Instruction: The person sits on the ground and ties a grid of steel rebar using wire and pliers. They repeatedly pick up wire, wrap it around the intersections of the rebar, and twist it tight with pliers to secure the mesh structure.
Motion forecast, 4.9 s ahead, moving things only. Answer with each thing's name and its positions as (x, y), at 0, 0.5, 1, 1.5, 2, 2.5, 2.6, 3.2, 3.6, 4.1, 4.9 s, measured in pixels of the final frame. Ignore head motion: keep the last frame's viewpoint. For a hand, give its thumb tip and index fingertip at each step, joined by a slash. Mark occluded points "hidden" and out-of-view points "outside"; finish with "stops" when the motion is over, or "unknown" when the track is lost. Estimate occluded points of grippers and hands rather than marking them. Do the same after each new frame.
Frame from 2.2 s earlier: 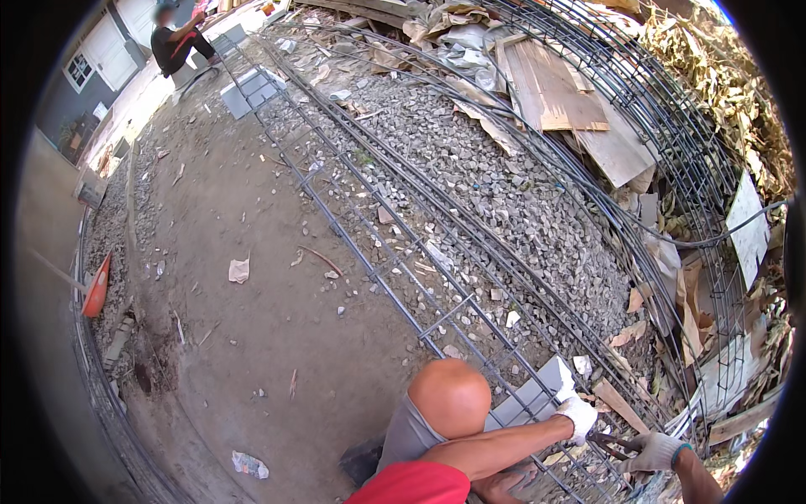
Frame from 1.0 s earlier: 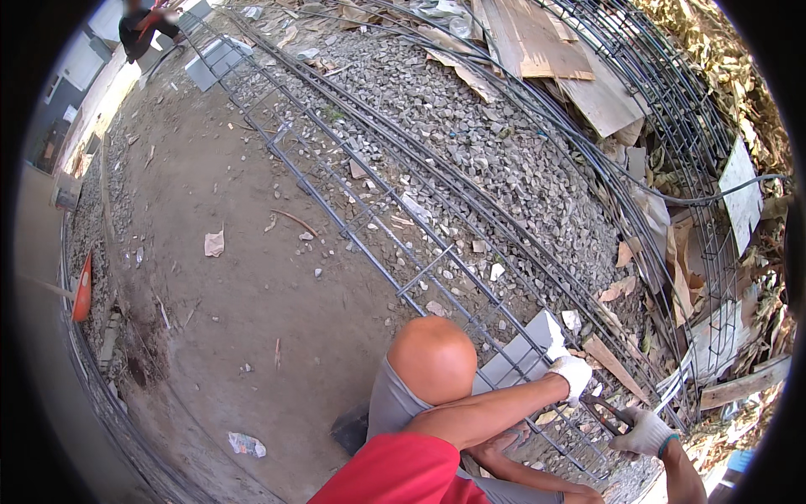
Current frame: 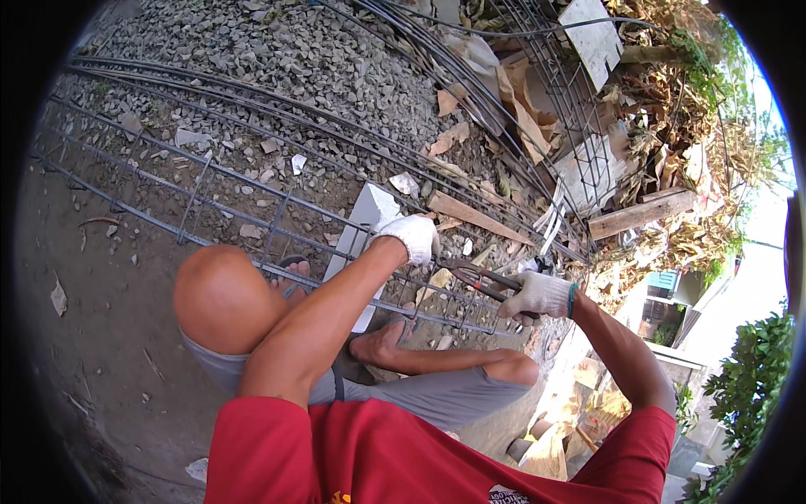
steel pliers: (482, 280) (479, 285) (478, 287) (468, 384) (385, 420) (365, 420) stops
long straight bundle of tie wire: hidden hidden hidden hidden (419, 489) (381, 476) (384, 475) (456, 451) (512, 424) (524, 377) (519, 362)
left hand: (419, 258)/(429, 248) (421, 256)/(428, 238) (420, 261)/(429, 248) (426, 257)/(422, 244) (407, 216)/(405, 205) (397, 226)/(403, 185) (399, 229)/(406, 185) (413, 260)/(415, 218) (398, 292)/(404, 256) (403, 300)/(386, 293) (402, 304)/(380, 304)
right hand: (505, 313)/(500, 290) (492, 295)/(494, 312) (495, 297)/(495, 302) (481, 410)/(465, 379) (386, 439)/(394, 438) (314, 477)/(310, 492) (312, 474)/(308, 485) (377, 458)/(362, 452) (473, 445)/(454, 444) (491, 423)/(485, 420) (487, 334)/(465, 337)

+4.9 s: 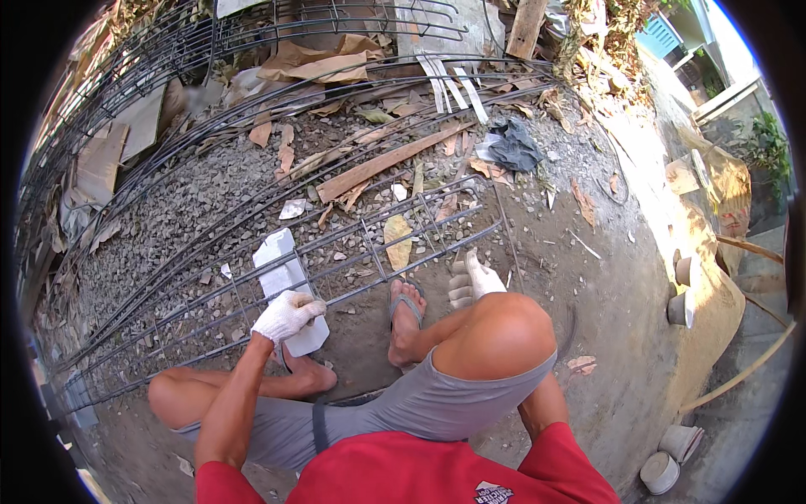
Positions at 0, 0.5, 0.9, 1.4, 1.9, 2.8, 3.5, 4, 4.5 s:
left hand: (325, 307)/(316, 319) (339, 304)/(336, 306) (341, 299)/(338, 296) (341, 300)/(339, 302) (329, 306)/(327, 314) (302, 307)/(295, 318) (319, 309)/(312, 319) (297, 300)/(300, 296) (332, 195)/(320, 105)
right hand: (472, 256)/(461, 276) (456, 231)/(466, 255) (458, 227)/(462, 252) (456, 229)/(459, 253) (443, 234)/(446, 260) (509, 319)/(503, 318) (495, 313)/(493, 307) (614, 265)/(609, 258) (245, 13)/(254, 0)

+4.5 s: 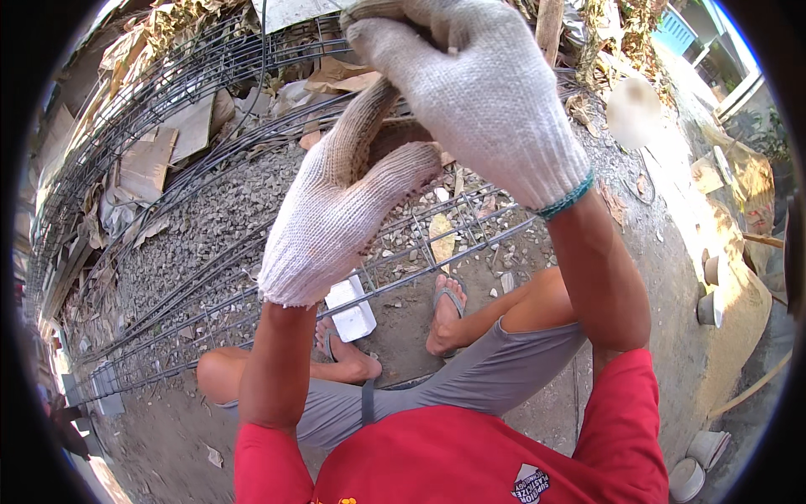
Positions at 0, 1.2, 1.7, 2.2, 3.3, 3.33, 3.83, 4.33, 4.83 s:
single thin tie wire: (378, 57) (309, 255) (335, 307) (374, 293) (394, 276) (395, 276) (355, 246) (237, 342) (275, 319)
left hand: (422, 160)/(400, 103) (180, 319)/(196, 310) (274, 287)/(286, 275) (367, 312)/(377, 305) (392, 300)/(396, 288) (393, 299)/(397, 288) (330, 267)/(338, 250) (127, 339)/(133, 328) (133, 283)/(138, 302)
right hand: (382, 34)/(372, 25) (490, 204)/(476, 207) (359, 323)/(353, 310) (376, 264)/(384, 226) (396, 266)/(389, 242) (398, 264)/(390, 242) (388, 253)/(382, 226) (369, 362)/(357, 355) (393, 363)/(382, 347)

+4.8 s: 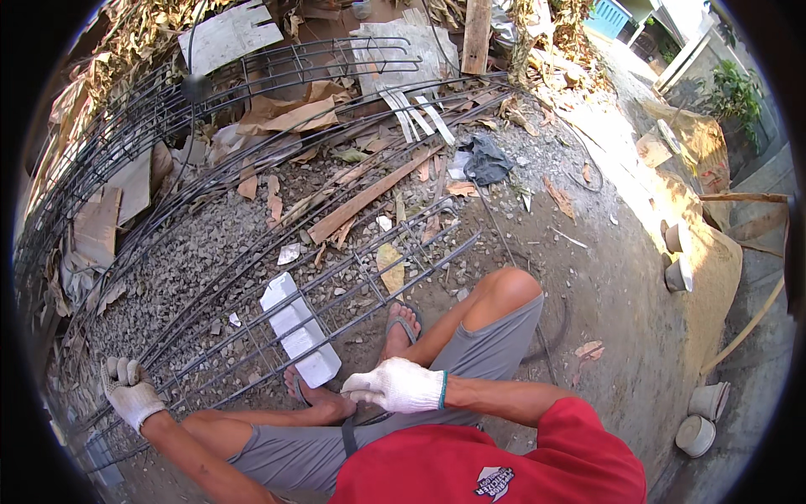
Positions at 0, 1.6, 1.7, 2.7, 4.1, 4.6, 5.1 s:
single thin tie wire: (239, 378) (320, 327) (321, 327) (335, 333) (332, 344) stops
left hand: (103, 358)/(111, 376) (331, 333)/(331, 340) stops
right hand: (360, 403)/(346, 388) (321, 315)/(322, 310) (322, 316)/(323, 310) (340, 332)/(339, 341) (344, 360)/(340, 349) (332, 362)/(334, 344) (336, 364)/(336, 346)

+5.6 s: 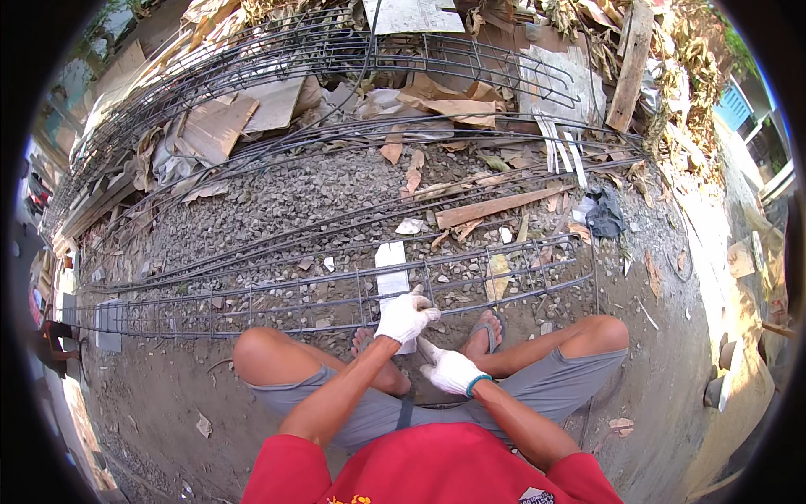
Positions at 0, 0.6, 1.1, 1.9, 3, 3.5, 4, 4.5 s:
single thin tie wire: (424, 328) (408, 290) (433, 307) (444, 311) (433, 313) (446, 332) (453, 331) hidden
left hand: (437, 315)/(432, 311) (427, 245)/(423, 238) (425, 303)/(420, 302) (446, 311)/(443, 312) (430, 312)/(425, 314) (418, 316)/(410, 325) (420, 311)/(411, 320) (404, 302)/(394, 313)
right hand: (425, 371)/(424, 338) (414, 335)/(407, 328) (443, 309)/(443, 305) (448, 310)/(449, 324) (640, 324)/(642, 312) (497, 402)/(496, 403) (494, 410)/(498, 408) (521, 422)/(528, 425)

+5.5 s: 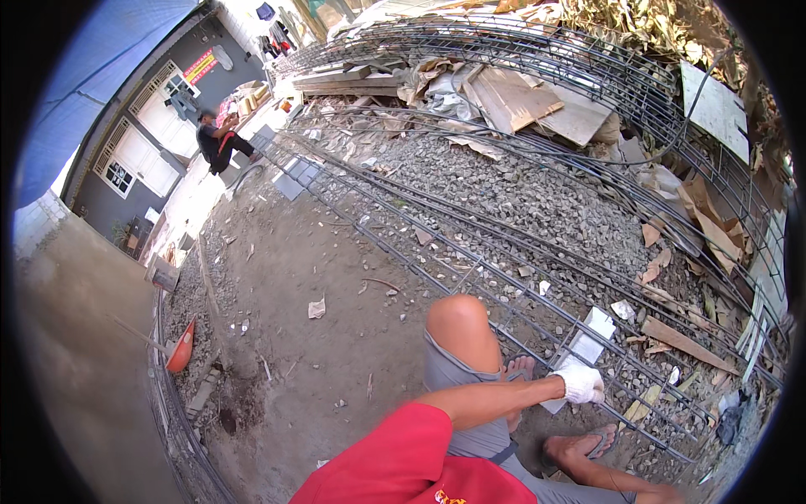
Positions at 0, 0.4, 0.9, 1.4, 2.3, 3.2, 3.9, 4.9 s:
steel pliers: hidden hidden hidden (706, 462) (720, 425) hidden hidden (608, 433)
right hand: (634, 464)/(639, 465) (665, 468)/(672, 464) (694, 479)/(708, 464) (690, 478)/(702, 471) (706, 440)/(701, 451) (707, 449)/(699, 452) (715, 453)/(714, 452) (593, 469)/(622, 440)

